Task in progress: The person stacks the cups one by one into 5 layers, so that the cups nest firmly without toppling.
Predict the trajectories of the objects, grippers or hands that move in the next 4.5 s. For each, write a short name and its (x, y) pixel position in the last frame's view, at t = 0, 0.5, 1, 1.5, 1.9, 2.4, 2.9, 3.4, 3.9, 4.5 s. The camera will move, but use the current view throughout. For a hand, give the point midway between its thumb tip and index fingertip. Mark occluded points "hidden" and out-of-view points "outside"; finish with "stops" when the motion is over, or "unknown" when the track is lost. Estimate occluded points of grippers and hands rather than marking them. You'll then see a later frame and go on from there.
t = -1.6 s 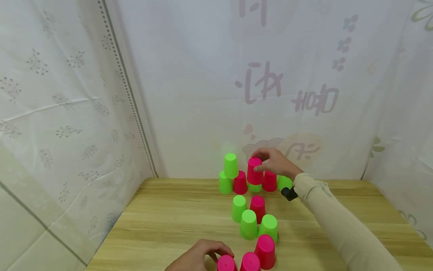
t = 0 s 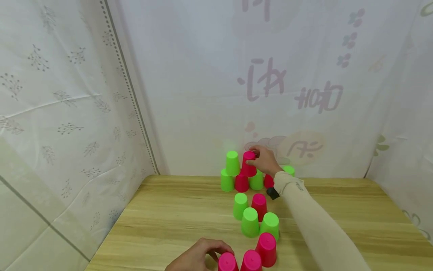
pink plastic cup: (228, 263) (229, 260) (230, 251) (229, 228) (237, 209) (241, 193) (251, 178) (257, 167) (265, 161) (266, 162)
left hand: (226, 266) (226, 261) (228, 245) (226, 224) (234, 203) (237, 186) (247, 173) (255, 162) (262, 156) (262, 157)
right hand: (243, 155) (248, 155) (257, 162) (263, 184) (265, 205) (267, 218) (265, 220) stops

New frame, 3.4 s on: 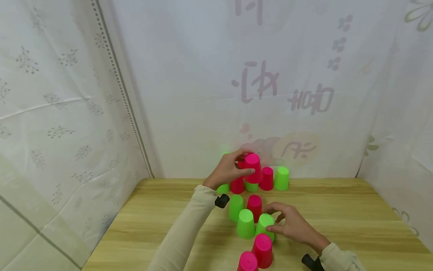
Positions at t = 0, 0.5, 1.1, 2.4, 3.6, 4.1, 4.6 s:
pink plastic cup: (252, 169) (260, 162) stops
green plastic cup: (265, 226) (265, 226) (265, 226) (266, 226) (277, 206) (280, 191) (280, 175)
left hand: (250, 163) (257, 158) (257, 158) (256, 155) (230, 171) (223, 190) (228, 199)
right hand: (259, 222) (258, 223) (258, 224) (259, 224) (271, 200) (274, 185) (274, 168)

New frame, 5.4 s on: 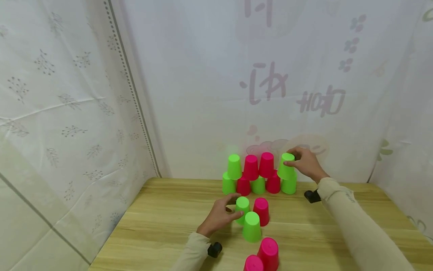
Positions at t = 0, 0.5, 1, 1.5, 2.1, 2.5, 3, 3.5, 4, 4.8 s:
green plastic cup: (242, 209) (242, 208) (242, 209) (237, 204) (235, 179) (237, 164) (241, 150) stops
left hand: (238, 205) (239, 206) (240, 205) (233, 197) (231, 173) (234, 157) (237, 143) (237, 140) (238, 141) (236, 145)
right hand: (281, 159) (279, 157) (280, 157) (282, 157) (295, 161) (286, 181) (272, 221) (263, 246) (261, 249) (264, 250)

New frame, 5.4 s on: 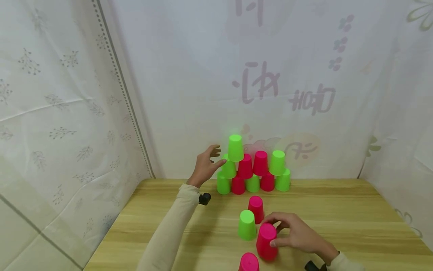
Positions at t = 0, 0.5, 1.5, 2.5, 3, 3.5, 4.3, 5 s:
pink plastic cup: (267, 242) (269, 224) (271, 205) (264, 170) (257, 152) (253, 147) (253, 147) (257, 142)
green plastic cup: (247, 225) (247, 225) (247, 226) (247, 226) (247, 226) (247, 227) (249, 221) (250, 191)
left hand: (218, 154) (212, 172) (241, 217) (244, 221) (243, 223) (244, 223) (245, 216) (245, 186)
right hand: (261, 235) (264, 217) (267, 198) (259, 161) (251, 143) (249, 139) (250, 139) (274, 150)

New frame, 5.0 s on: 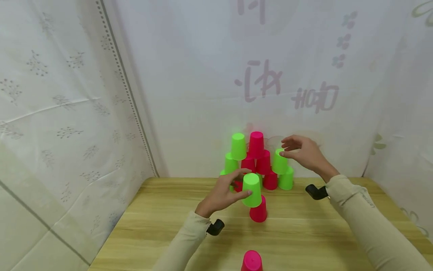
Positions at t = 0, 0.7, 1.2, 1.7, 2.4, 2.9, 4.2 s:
green plastic cup: (252, 190) (266, 160) (273, 144) (277, 140) (276, 143) stops
left hand: (247, 184) (262, 154) (269, 138) (272, 134) (270, 137) (267, 139) (253, 202)
right hand: (276, 149) (280, 194) (277, 206) (275, 210) (275, 214) (275, 215) (253, 204)

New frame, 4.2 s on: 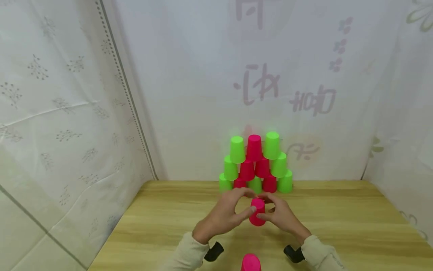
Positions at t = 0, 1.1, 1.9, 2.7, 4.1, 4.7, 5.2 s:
pink plastic cup: (257, 212) (259, 213) (260, 209) (265, 192) (265, 127) stops
pink plastic cup: (251, 263) (251, 263) (251, 263) (251, 263) (247, 264) (244, 259) (233, 220)
left hand: (252, 204) (247, 262) (247, 264) (247, 267) (243, 266) (240, 258) (228, 215)
right hand: (252, 206) (252, 205) (254, 200) (259, 184) (260, 116) stops

